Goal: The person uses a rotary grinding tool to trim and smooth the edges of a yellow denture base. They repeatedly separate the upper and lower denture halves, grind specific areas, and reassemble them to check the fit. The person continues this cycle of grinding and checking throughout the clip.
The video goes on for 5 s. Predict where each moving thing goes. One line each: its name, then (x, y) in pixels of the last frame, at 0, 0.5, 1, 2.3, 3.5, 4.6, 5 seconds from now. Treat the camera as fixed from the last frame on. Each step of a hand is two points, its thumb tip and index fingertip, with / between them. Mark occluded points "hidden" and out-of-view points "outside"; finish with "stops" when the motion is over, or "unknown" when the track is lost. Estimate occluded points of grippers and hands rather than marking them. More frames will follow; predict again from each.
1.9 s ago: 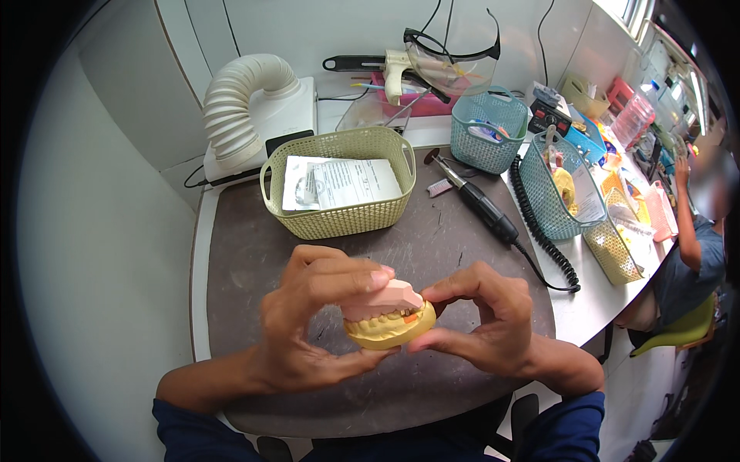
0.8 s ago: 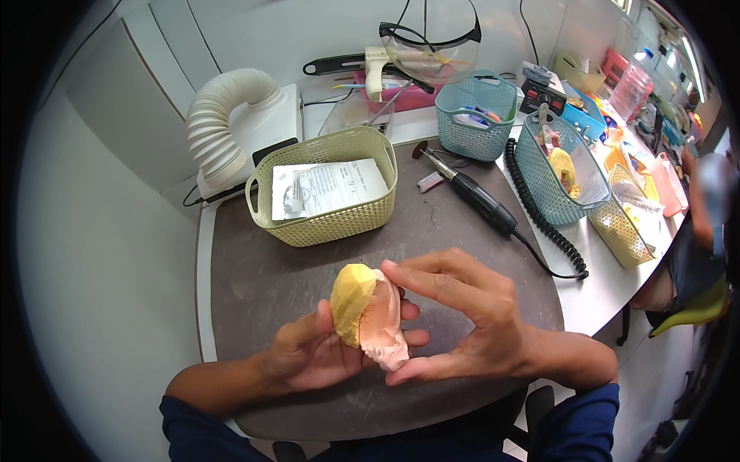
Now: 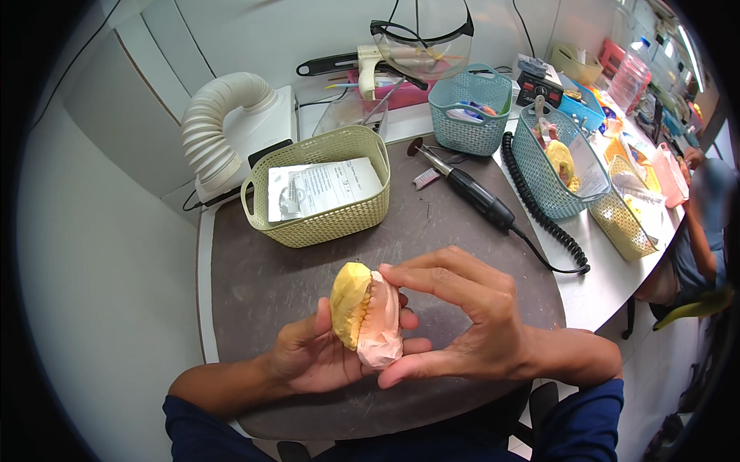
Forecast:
yellow dental cast: (348, 303) (350, 293) (374, 304) (387, 301) (392, 285) (396, 286) (398, 291)
pink dental cast: (380, 323) (380, 317) (359, 279) (363, 286) (363, 279) (364, 292) (365, 294)
left hand: (318, 296)/(397, 287) (320, 298)/(390, 277) (373, 320)/(348, 260) (379, 330)/(357, 265) (372, 316)/(353, 263) (365, 328)/(350, 285) (366, 331)/(351, 288)
right hand: (389, 379)/(391, 272) (389, 360)/(390, 263) (395, 319)/(407, 273) (404, 302)/(403, 259) (392, 301)/(395, 251) (403, 308)/(394, 260) (404, 317)/(398, 264)

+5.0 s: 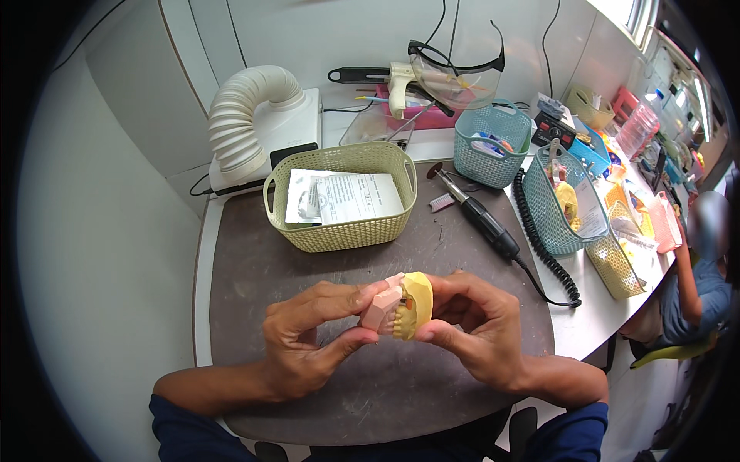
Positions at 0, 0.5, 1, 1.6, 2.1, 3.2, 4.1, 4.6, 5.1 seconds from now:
yellow dental cast: (414, 306) (417, 335) (416, 338) (427, 336) (418, 371) (422, 334) (423, 315) (415, 320) (401, 321)
pink dental cast: (383, 306) (394, 319) (395, 319) (395, 283) (402, 328) (404, 364) (386, 312) (387, 305) (379, 301)
left hand: (377, 342)/(372, 299) (371, 337)/(395, 299) (371, 337)/(400, 299) (379, 343)/(383, 338) (378, 373)/(367, 382) (369, 396)/(372, 391) (378, 342)/(383, 298) (378, 327)/(392, 279) (398, 351)/(389, 279)
right hand: (417, 332)/(416, 281) (412, 357)/(434, 309) (411, 362)/(434, 312) (414, 354)/(438, 319) (430, 359)/(441, 355) (431, 373)/(440, 375) (417, 341)/(430, 293) (412, 334)/(428, 299) (402, 326)/(412, 306)

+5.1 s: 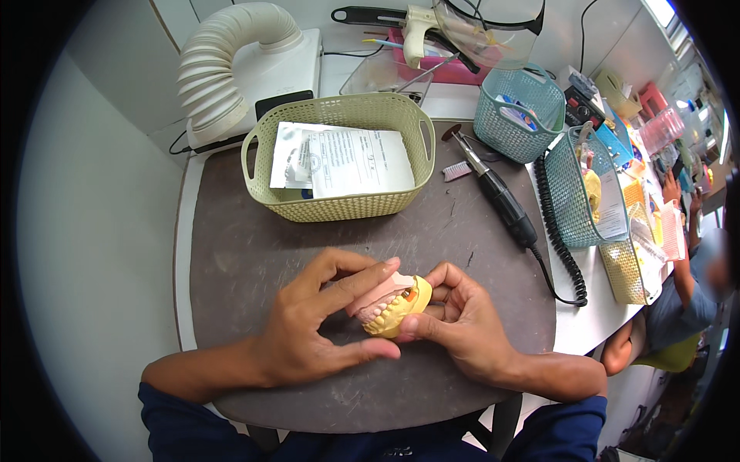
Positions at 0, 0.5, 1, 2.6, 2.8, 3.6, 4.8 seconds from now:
yellow dental cast: (401, 312) (395, 324) (402, 292) (412, 269) (434, 246) (386, 303) (376, 320)
pink dental cast: (379, 297) (379, 306) (372, 294) (407, 304) (404, 286) (397, 253) (397, 253)
black rotary grinding handpiece with disc: (498, 194) (498, 194) (498, 194) (498, 194) (498, 194) (498, 194) (466, 325)
left hand: (397, 351)/(392, 267) (389, 348)/(386, 274) (371, 325)/(363, 276) (413, 322)/(375, 288) (404, 313)/(382, 277) (391, 324)/(385, 293) (395, 342)/(401, 294)
right hand: (403, 320)/(414, 293) (396, 334)/(410, 308) (405, 309)/(410, 275) (430, 282)/(428, 255) (455, 258)/(447, 231) (468, 216)/(484, 179) (421, 343)/(474, 320)

